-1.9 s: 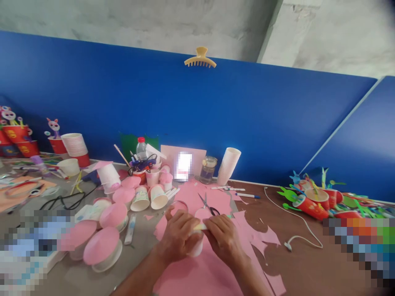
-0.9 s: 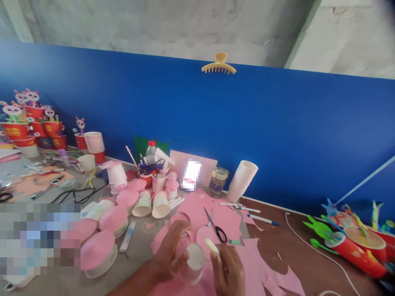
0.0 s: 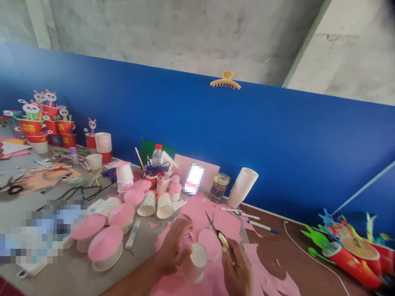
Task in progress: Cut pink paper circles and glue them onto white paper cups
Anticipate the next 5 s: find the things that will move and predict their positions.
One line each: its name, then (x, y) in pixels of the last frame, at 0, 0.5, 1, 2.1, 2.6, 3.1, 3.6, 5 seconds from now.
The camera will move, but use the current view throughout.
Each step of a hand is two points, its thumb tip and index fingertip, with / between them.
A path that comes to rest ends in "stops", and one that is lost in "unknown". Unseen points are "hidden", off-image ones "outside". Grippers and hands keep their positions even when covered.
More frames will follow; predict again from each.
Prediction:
white paper cup: (195, 262) (195, 267) (194, 272) (195, 268) (187, 267) (187, 267) (194, 250) (202, 240)
white marker with green end: (226, 247) (208, 259) (207, 258) (205, 253) (197, 250) (194, 248) (176, 240) (181, 253)
pale yellow marker cap: (222, 239) (201, 257) (199, 257) (197, 250) (194, 235) (181, 219) (176, 210) (184, 221)
left hand: (190, 249)/(194, 226) (191, 260)/(195, 234) (198, 263)/(203, 250) (194, 253)/(201, 247) (192, 239)/(199, 239) (182, 222)/(187, 224) (178, 211)/(180, 214) (187, 218)/(186, 227)
right hand: (223, 247)/(220, 240) (211, 263)/(204, 247) (207, 261)/(200, 249) (209, 256)/(204, 245) (199, 263)/(192, 264) (196, 269)/(196, 251) (194, 254)/(206, 232) (199, 243)/(213, 226)

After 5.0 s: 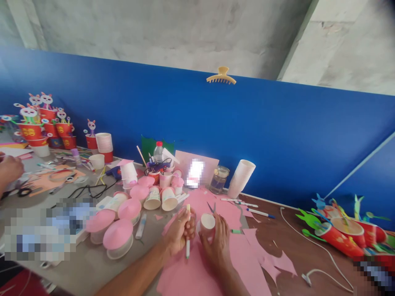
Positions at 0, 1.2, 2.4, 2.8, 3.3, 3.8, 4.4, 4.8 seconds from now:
white marker with green end: (188, 239) (205, 248) (235, 219) (224, 221) (220, 221) (215, 222) (222, 219) (225, 220)
pale yellow marker cap: (188, 211) (181, 203) hidden hidden hidden hidden hidden hidden
left hand: (191, 209)/(191, 217) (186, 205)/(187, 207) (199, 221)/(200, 222) (197, 220)/(196, 224) (205, 249)/(203, 215) (206, 247)/(209, 221) (202, 227)/(202, 218) (201, 229)/(203, 220)
right hand: (204, 230)/(215, 214) (205, 248)/(200, 237) (216, 229)/(228, 215) (210, 235)/(218, 218) (209, 235)/(213, 219) (205, 240)/(209, 221) (213, 238)/(217, 217) (221, 228)/(219, 216)

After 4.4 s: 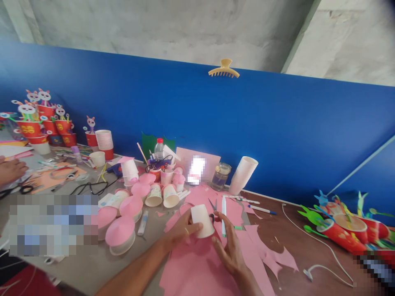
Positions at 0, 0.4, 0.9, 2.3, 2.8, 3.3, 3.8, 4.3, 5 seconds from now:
white paper cup: (202, 221) (202, 222) (206, 232) (187, 204) (184, 203) (184, 202) (184, 202) (195, 216) (201, 231)
white marker with green end: (224, 216) (227, 217) (239, 214) (163, 277) (161, 278) (164, 277) (182, 265) (218, 215) (230, 220)
left hand: (203, 224)/(203, 215) (203, 226)/(205, 217) (203, 226)/(209, 220) (183, 201)/(186, 196) (179, 200)/(183, 194) (179, 199)/(182, 192) (179, 200)/(183, 195) (190, 217)/(197, 205) (199, 235)/(207, 222)
right hand: (215, 235)/(219, 214) (222, 225)/(221, 213) (232, 221)/(229, 213) outside/(156, 294) outside outside (183, 285)/(175, 277) (217, 223)/(212, 213) (233, 225)/(227, 216)

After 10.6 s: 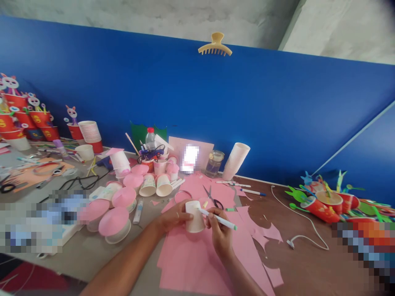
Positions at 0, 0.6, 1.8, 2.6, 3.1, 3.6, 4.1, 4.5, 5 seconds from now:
white marker with green end: (218, 219) (215, 222) (219, 219) (214, 217) (214, 224) (213, 234) (213, 233) stops
left hand: (195, 218)/(200, 205) (194, 219)/(198, 206) (195, 219)/(199, 206) (192, 206)/(199, 198) (196, 214)/(200, 201) (197, 216)/(201, 202) stops
right hand: (211, 213)/(208, 214) (208, 216)/(204, 215) (211, 212)/(209, 214) (205, 217)/(208, 204) (207, 222)/(205, 208) (205, 225)/(201, 214) (205, 223)/(201, 213) stops

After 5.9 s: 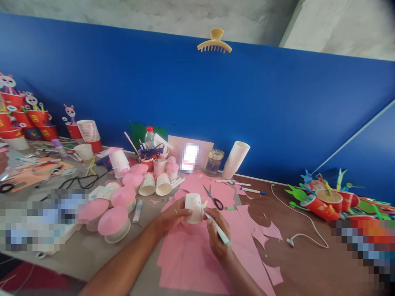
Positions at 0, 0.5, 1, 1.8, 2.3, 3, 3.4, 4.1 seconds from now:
white marker with green end: (218, 229) (211, 231) (217, 228) (216, 227) (215, 229) (218, 219) (215, 227) (216, 226)
right hand: (210, 220)/(204, 212) (203, 223)/(197, 214) (209, 218)/(205, 211) (208, 218)/(204, 211) (207, 219)/(203, 211) (213, 217)/(211, 202) (208, 220)/(204, 210) (210, 219)/(205, 209)

